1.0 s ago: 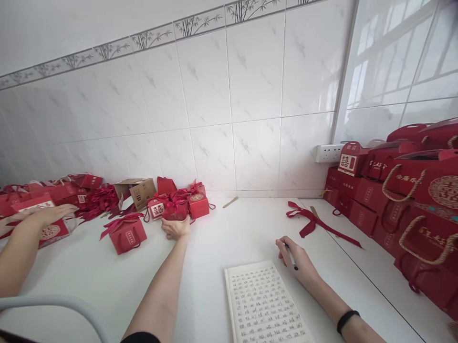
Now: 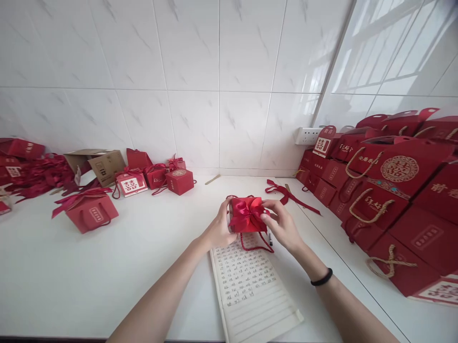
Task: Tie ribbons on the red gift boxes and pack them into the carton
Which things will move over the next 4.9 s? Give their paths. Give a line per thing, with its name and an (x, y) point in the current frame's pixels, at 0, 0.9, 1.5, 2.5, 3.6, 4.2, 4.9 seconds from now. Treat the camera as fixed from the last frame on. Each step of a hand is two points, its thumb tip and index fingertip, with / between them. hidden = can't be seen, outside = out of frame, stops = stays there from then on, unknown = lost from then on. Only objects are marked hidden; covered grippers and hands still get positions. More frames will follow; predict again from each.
left hand: (236, 232)/(233, 196) (235, 208)/(231, 213) (231, 213)/(233, 217) (233, 213)/(228, 216) (247, 221)/(247, 222) (241, 213)/(239, 215) (240, 215)/(242, 217)
right hand: (263, 209)/(262, 208) (263, 211)/(260, 210) (266, 209)/(267, 209) (269, 204)/(268, 209) (263, 210)/(258, 215) (262, 206)/(264, 213) (251, 229)/(263, 233)

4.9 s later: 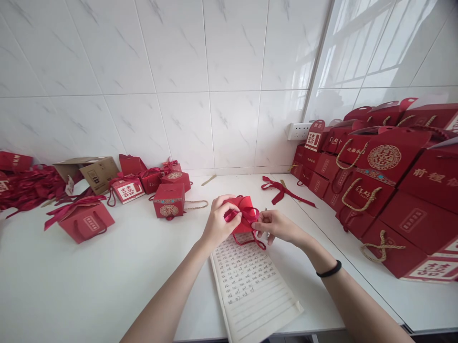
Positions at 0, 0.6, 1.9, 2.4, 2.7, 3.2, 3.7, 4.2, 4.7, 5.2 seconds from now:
left hand: (237, 213)/(239, 215) (237, 213)/(239, 216) (234, 211)/(239, 212) (231, 208)/(239, 209) (229, 206)/(235, 207) (230, 205)/(233, 208) (228, 203)/(231, 205) (228, 206)/(229, 207) (239, 212)/(241, 216) (237, 212)/(240, 215)
right hand: (248, 226)/(260, 229) (254, 229)/(264, 236) (254, 222)/(263, 229) (233, 235)/(225, 226) (236, 235)/(228, 235) (235, 237)/(221, 226) (237, 235)/(223, 224) (248, 230)/(233, 226) (241, 238)/(234, 242) (253, 223)/(252, 226)

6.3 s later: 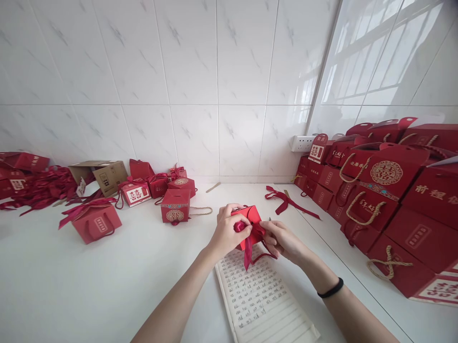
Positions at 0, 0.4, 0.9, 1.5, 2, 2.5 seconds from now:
left hand: (248, 226)/(248, 228) (246, 223)/(247, 225) (244, 223)/(238, 211) (238, 214)/(236, 219) stops
right hand: (258, 221)/(274, 238) (263, 216)/(261, 213) (259, 217)/(257, 224) (261, 214)/(263, 226) (263, 211)/(265, 226) (264, 212)/(265, 223)

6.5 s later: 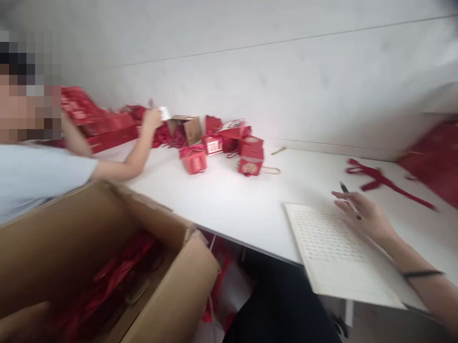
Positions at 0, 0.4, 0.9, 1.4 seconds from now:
black and clear pen: (350, 201) (412, 232) (409, 261) (421, 272)
right hand: (337, 199)/(340, 201) (427, 225)/(382, 224) (355, 238)/(359, 250) (363, 248)/(387, 268)

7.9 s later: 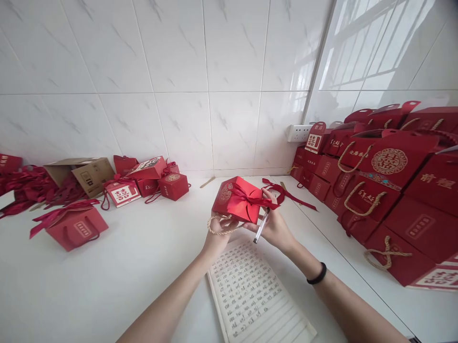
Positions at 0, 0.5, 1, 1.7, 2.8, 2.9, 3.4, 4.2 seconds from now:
red gift box with ribbon bow and gold rope handle: (238, 201) (244, 213) (244, 214) (235, 219) (243, 215) stops
black and clear pen: (262, 225) (263, 223) (264, 223) (273, 221) (267, 249) stops
left hand: (241, 224)/(232, 208) (224, 208)/(221, 221) (234, 217)/(235, 220) (234, 220)/(224, 197) (234, 217)/(232, 223) (234, 217)/(232, 223) (234, 218)/(231, 225) (225, 217)/(224, 208)
right hand: (244, 225)/(260, 188) (248, 233)/(256, 195) (249, 232)/(255, 198) (262, 220)/(257, 208) (246, 234)/(241, 208) (246, 234)/(240, 210) (246, 233)/(238, 214) (246, 235)/(239, 208)

